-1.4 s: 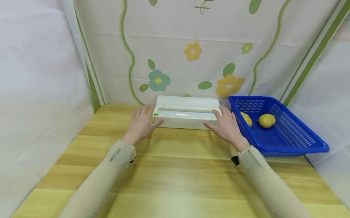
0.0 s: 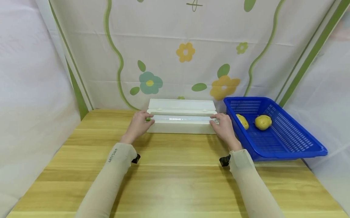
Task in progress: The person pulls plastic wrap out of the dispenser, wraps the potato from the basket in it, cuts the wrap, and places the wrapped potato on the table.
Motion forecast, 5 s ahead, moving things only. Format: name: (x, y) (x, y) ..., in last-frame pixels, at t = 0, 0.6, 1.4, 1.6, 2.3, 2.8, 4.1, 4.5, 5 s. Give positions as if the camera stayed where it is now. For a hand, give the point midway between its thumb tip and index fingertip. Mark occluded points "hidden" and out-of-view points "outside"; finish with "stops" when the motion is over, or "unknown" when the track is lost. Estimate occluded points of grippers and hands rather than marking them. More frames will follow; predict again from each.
left hand: (153, 119) (155, 118) (154, 117) (154, 117) (154, 117) (154, 113) (153, 111) (152, 107) (152, 103)
right hand: (211, 119) (210, 120) (210, 120) (211, 118) (209, 120) (212, 114) (213, 114) (214, 109) (215, 105)

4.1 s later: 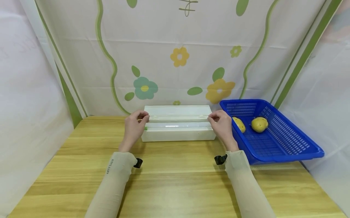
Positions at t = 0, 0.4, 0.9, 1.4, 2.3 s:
clear plastic wrap: (179, 121) (178, 120) (178, 118) (179, 115) (178, 109)
left hand: (148, 116) (147, 113) (147, 108) (147, 100) (142, 86)
right hand: (209, 118) (209, 113) (211, 108) (213, 103) (217, 88)

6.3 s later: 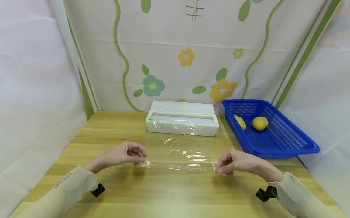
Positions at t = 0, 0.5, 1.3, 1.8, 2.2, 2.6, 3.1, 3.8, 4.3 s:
clear plastic wrap: (181, 146) (182, 143) (182, 126) (180, 127) (181, 138) (179, 148) stops
left hand: (142, 160) (144, 157) (138, 128) (135, 126) (139, 145) (143, 163) (143, 165) (143, 169) (139, 171)
right hand: (219, 174) (223, 164) (229, 122) (227, 131) (221, 153) (211, 169) stops

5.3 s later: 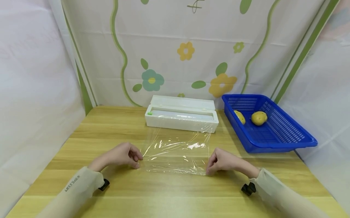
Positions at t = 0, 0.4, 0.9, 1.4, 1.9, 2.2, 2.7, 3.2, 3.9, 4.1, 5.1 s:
yellow potato: (239, 117) (239, 117) (239, 117) (239, 117) (239, 117) (239, 117) (239, 117) (239, 117) (240, 118) (241, 119) (247, 101)
right hand: (208, 175) (209, 177) (212, 154) (246, 106) (247, 96) (247, 98) (244, 111) (238, 114) (238, 118) (239, 119) (247, 100)

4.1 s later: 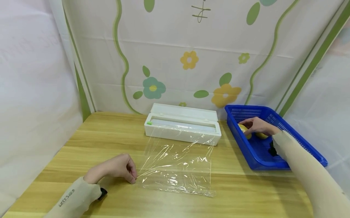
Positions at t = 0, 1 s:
yellow potato: (245, 131) (252, 114)
right hand: (242, 130) (252, 112)

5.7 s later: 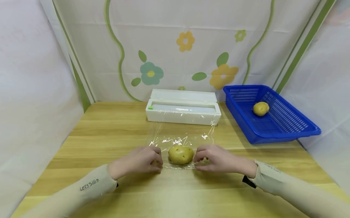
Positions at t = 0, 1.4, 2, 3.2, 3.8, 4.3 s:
clear plastic wrap: (181, 142) (181, 139) (181, 138) (182, 134) (182, 132) (182, 130)
yellow potato: (180, 154) (180, 154) (180, 154) (181, 152) (182, 144) (180, 139)
left hand: (160, 171) (161, 161) (162, 160) (180, 155) (180, 140) (178, 135)
right hand: (196, 167) (195, 169) (194, 167) (195, 152) (194, 144) (185, 145)

